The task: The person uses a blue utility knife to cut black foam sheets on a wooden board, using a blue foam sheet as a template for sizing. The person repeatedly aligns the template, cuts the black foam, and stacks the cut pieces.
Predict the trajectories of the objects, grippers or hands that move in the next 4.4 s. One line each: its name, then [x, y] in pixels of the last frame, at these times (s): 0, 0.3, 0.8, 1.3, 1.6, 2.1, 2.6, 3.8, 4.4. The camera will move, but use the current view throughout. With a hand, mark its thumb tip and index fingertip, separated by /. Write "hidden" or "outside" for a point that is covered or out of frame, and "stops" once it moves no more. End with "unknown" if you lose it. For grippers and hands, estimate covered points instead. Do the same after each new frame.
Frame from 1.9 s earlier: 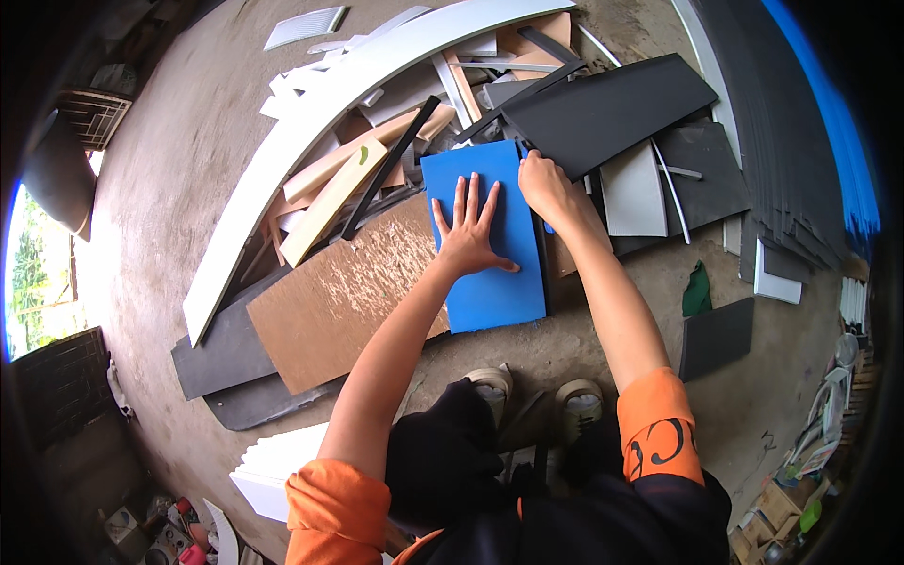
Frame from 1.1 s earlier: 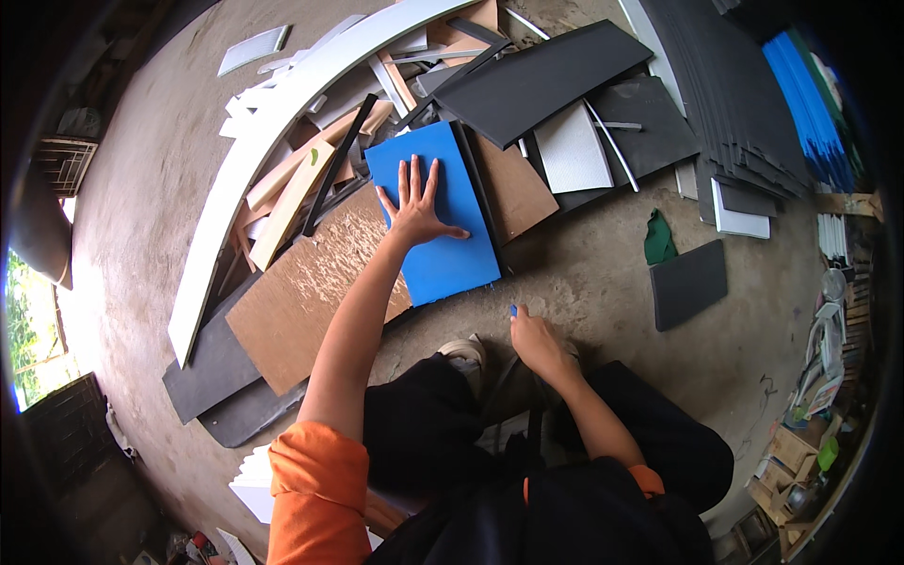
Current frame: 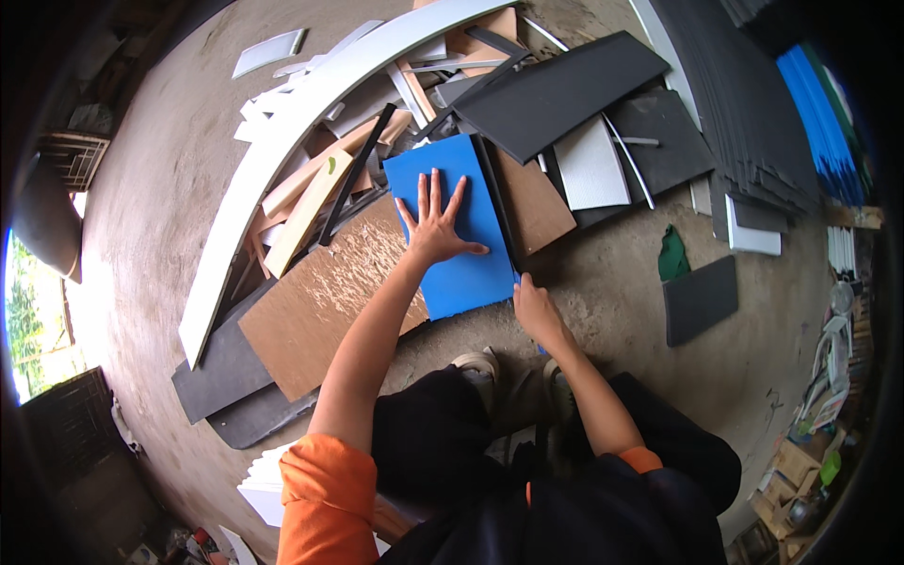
blue foam template sheet: [451, 227] [455, 231] [446, 222] [445, 221] [445, 221] [445, 221] [445, 228] [422, 229] [424, 252]
blue utility knife: [520, 287] [525, 316] [499, 155] [509, 197] [517, 273] [485, 151] [509, 255] [516, 204] [678, 157]
rectangular black foam piece: [499, 205] [499, 205] [499, 205] [499, 205] [499, 205] [499, 205] [499, 205] [463, 205] [666, 290]
right hand: [514, 284]/[523, 284] [523, 323]/[532, 319] [499, 161]/[510, 167] [487, 165]/[489, 175] [517, 277]/[526, 277] [485, 152]/[494, 155] [506, 251]/[514, 253] [488, 209]/[505, 198] [638, 162]/[663, 147]

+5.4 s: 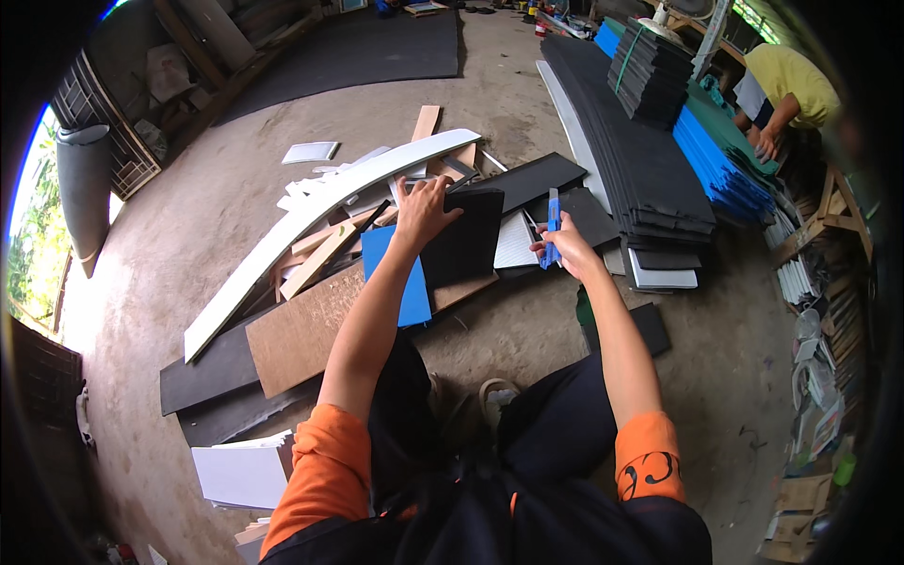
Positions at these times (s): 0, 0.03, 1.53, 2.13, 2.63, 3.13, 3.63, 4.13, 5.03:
blue utility knife: [552, 226] [550, 225] [506, 222] [512, 224] [507, 221] [526, 297] [516, 278] [497, 252] [496, 309]
rectangular black foam piece: [460, 237] [463, 236] [461, 248] [472, 255] [462, 252] [471, 248] [467, 226] stops
left hand: [459, 212]/[448, 182] [464, 210]/[454, 179] [490, 209]/[485, 199] [500, 220]/[494, 209] [494, 226]/[488, 210] [510, 226]/[505, 211] [487, 207]/[497, 190] [489, 211]/[508, 190] [491, 207]/[510, 186]
right hand: [543, 233]/[550, 215] [543, 233]/[548, 215] [506, 229]/[516, 241] [509, 231]/[519, 244] [506, 233]/[517, 238] [515, 285]/[521, 295] [512, 285]/[519, 292] [492, 259]/[501, 262] [492, 314]/[502, 316]

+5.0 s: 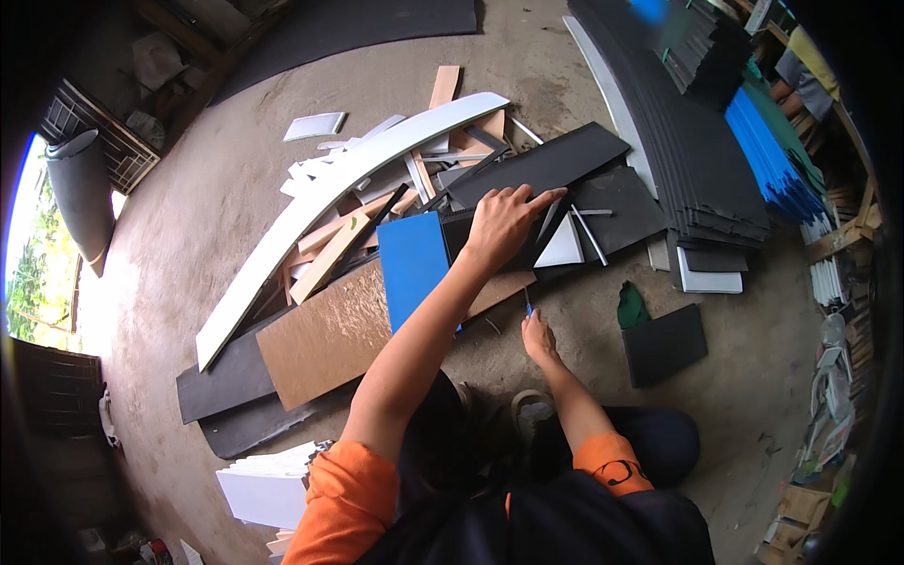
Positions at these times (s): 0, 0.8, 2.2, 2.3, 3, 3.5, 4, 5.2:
blue utility knife: [530, 309] [619, 238] [555, 253] [543, 257] [508, 262] [508, 262] [508, 262] [549, 265]
rectangular black foam piece: [508, 237] [482, 263] [413, 215] [415, 214] [548, 221] [643, 356] [666, 335] [660, 336]
long black foam sheet: [544, 164] [544, 164] [544, 164] [544, 164] [544, 164] [544, 164] [544, 164] [515, 181]
narrow black foam offcut strip: hidden hidden [545, 221] [561, 223] [593, 220] stops
left hand: [534, 212]/[558, 187] [387, 200]/[376, 172] [356, 239]/[350, 232] [367, 241]/[357, 234] [517, 267]/[510, 253] [598, 358]/[596, 335] [622, 341]/[618, 317] [478, 222]/[454, 218]
right hand: [525, 315]/[536, 315] [583, 246]/[600, 230] [541, 240]/[546, 237] [529, 255]/[537, 246] [587, 257]/[584, 262] [626, 389]/[628, 388] [637, 375]/[646, 376] [544, 262]/[559, 251]

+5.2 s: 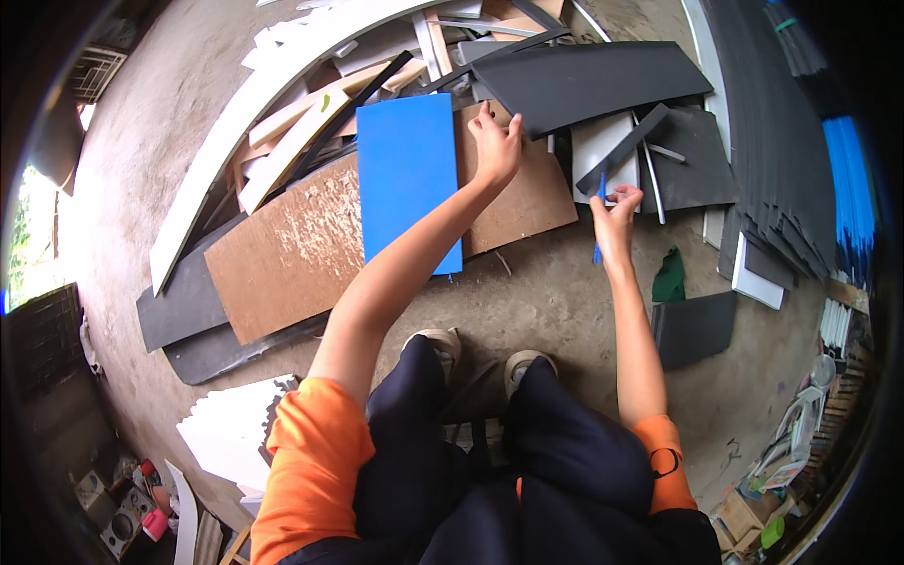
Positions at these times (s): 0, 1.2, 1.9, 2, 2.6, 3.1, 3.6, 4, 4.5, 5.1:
blue foam template sheet: [408, 181] [401, 184] [415, 160] [453, 179] [507, 192] [465, 194] [463, 198] [440, 130] [447, 138] [477, 190]
blue utility knife: [602, 205] [541, 176] [572, 169] [601, 171] [622, 186] [622, 186] [586, 176] [593, 173] [559, 195] [559, 195]
long black foam sheet: [590, 83] [574, 198] [595, 194] [608, 186] [603, 177] [570, 177] [541, 191] stops
left hand: [517, 121]/[482, 107] [406, 231]/[364, 214] [339, 164]/[335, 151] [385, 163]/[381, 149] [481, 175]/[449, 138] [431, 174]/[404, 137] [446, 196]/[428, 140] [396, 136]/[382, 122] [382, 176]/[370, 172] [403, 219]/[369, 198]
right hand: [595, 199]/[618, 190] [541, 190]/[559, 164] [569, 182]/[586, 164] [591, 184]/[609, 168] [633, 210]/[660, 215] [600, 209]/[635, 207] [568, 199]/[596, 179] [563, 192]/[589, 174] [546, 172]/[556, 151] [558, 185]/[579, 156]

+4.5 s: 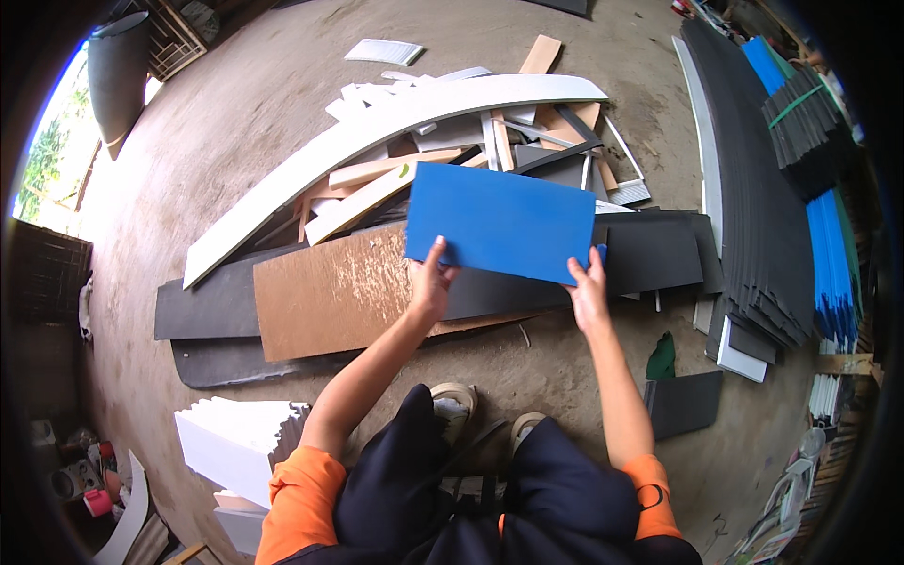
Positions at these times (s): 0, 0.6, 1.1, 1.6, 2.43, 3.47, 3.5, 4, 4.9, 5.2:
blue foam template sheet: [501, 222] [513, 269] [510, 273] [484, 269] stops
left hand: [444, 242]/[430, 237] [446, 283]/[419, 261] [446, 274]/[417, 258] [421, 271]/[403, 249] [417, 267]/[402, 240] [413, 264]/[401, 242] [414, 264]/[402, 243] [411, 267]/[399, 246] [417, 311]/[416, 268] [411, 314]/[411, 268]
right hand: [571, 260]/[579, 244] [576, 273]/[595, 251] [569, 281]/[590, 259] [548, 285]/[569, 265] [543, 289]/[564, 268] [557, 279]/[563, 274] stops

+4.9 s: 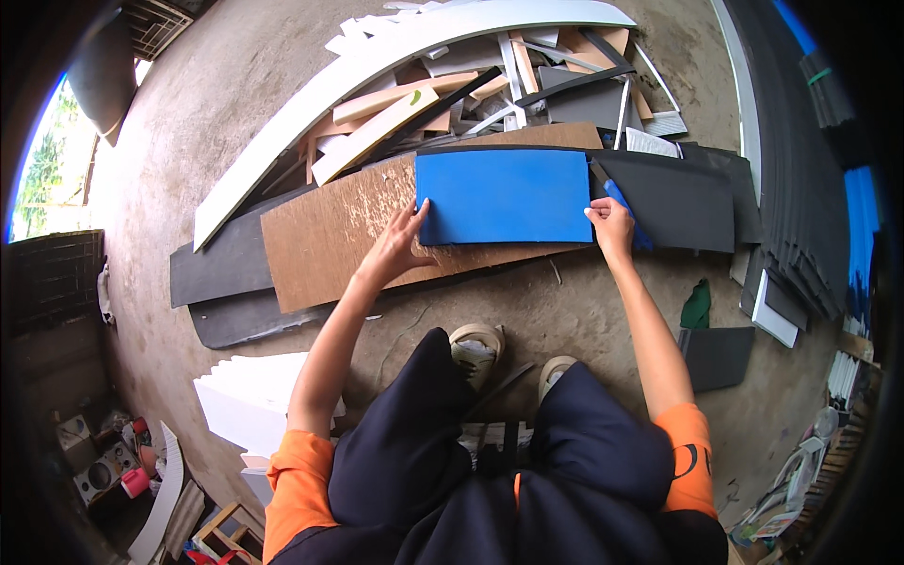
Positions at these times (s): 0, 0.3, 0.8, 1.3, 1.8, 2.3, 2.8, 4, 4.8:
blue utility knife: [619, 199] [619, 199] [640, 196] [660, 194] [689, 201] [640, 182] [602, 134] [622, 239] [613, 132]
left hand: [433, 249]/[429, 202] [428, 252]/[424, 203] [476, 253]/[441, 195] [573, 250]/[578, 185] [566, 229]/[566, 175] [566, 232]/[560, 168] [574, 219]/[568, 170] [571, 194]/[570, 158] [572, 163]/[567, 149]
right hand: [587, 208]/[593, 205] [583, 209]/[590, 206] [614, 211]/[623, 199] [616, 220]/[627, 203] [643, 208]/[631, 229] [600, 202]/[605, 202] [584, 176]/[592, 176] [586, 269]/[595, 265] [582, 170]/[589, 171]

